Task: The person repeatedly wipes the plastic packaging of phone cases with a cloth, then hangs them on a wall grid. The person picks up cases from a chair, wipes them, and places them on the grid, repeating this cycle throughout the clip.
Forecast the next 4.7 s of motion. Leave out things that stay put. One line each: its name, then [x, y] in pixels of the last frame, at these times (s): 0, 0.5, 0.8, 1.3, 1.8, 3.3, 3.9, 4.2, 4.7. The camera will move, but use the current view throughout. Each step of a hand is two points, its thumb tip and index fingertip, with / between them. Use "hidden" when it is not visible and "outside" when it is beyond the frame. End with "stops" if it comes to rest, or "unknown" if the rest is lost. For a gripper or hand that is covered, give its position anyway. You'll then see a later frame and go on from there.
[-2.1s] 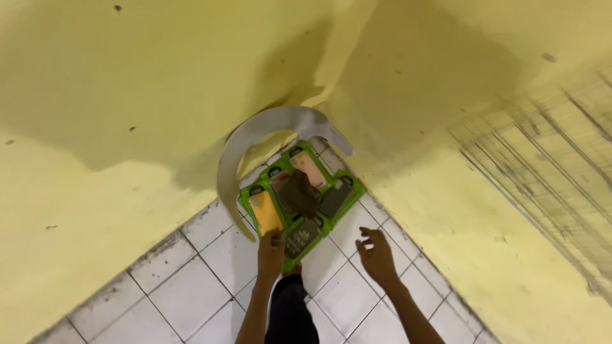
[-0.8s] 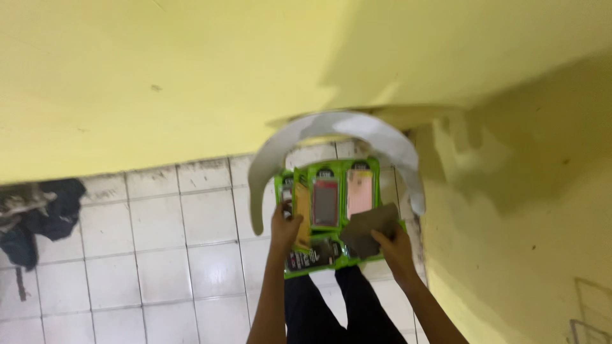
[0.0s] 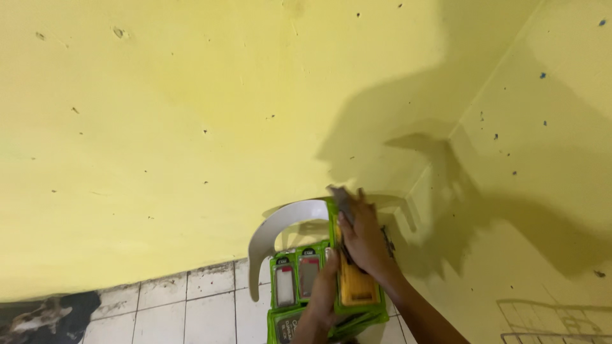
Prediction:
orange phone case in green packaging: [352, 263] [338, 228] [374, 253] [369, 272] [342, 302] [288, 275] [279, 302] [258, 331] outside
gray-brown wiping cloth: [346, 210] [356, 267] [419, 266] [392, 212] [324, 253] [306, 284] [324, 274] [329, 279] [316, 279]
left hand: [333, 251]/[358, 247] [326, 223]/[334, 221] [361, 241]/[353, 221] [351, 264]/[371, 262] [311, 265]/[322, 244] [280, 289]/[291, 277] [268, 307]/[274, 302] [245, 333]/[254, 324] outside
right hand: [341, 216]/[338, 193] [362, 285]/[352, 257] [420, 273]/[419, 260] [382, 226]/[387, 192] [314, 274]/[312, 245] [317, 308]/[293, 285] [333, 275]/[335, 268] [343, 284]/[347, 269] outside/[150, 338]

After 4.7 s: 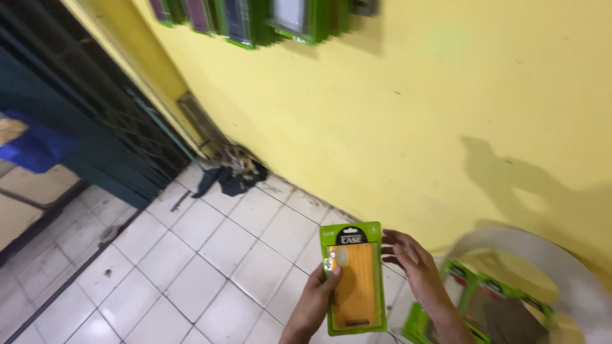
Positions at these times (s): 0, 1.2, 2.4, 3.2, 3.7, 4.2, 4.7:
orange phone case in green packaging: [354, 279] outside outside hidden hidden hidden hidden
gray-brown wiping cloth: [507, 323] [507, 323] [507, 323] [507, 323] [507, 323] [507, 323] [518, 296]
black Keep Calm phone case in green packaging: [421, 327] [421, 327] [421, 327] [421, 327] [421, 327] [421, 327] [465, 320]
left hand: [336, 268]/[346, 261] outside outside [364, 172]/[373, 176] [409, 274]/[414, 278] [506, 291]/[508, 286] [478, 320]/[480, 291]
right hand: [396, 246]/[386, 236] outside outside [418, 223]/[432, 215] outside outside [517, 307]/[531, 298]

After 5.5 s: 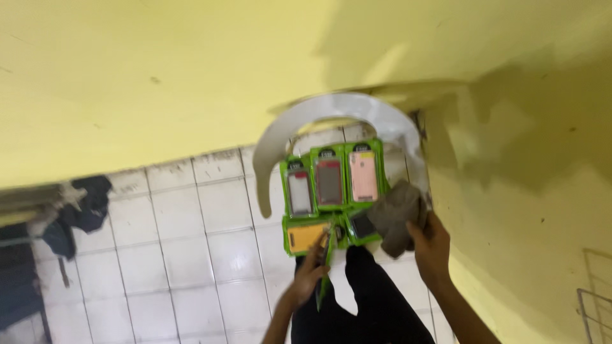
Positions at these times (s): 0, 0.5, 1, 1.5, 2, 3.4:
gray-brown wiping cloth: [396, 218] [374, 249] outside outside outside outside
black Keep Calm phone case in green packaging: [326, 263] [365, 342] hidden outside outside outside
left hand: [330, 271]/[325, 231] [331, 287]/[376, 268] outside/[381, 316] outside/[307, 241] outside/[423, 274] [236, 331]/[260, 233]
right hand: [407, 223]/[412, 214] [348, 296]/[359, 251] outside [534, 324]/[469, 283] outside outside

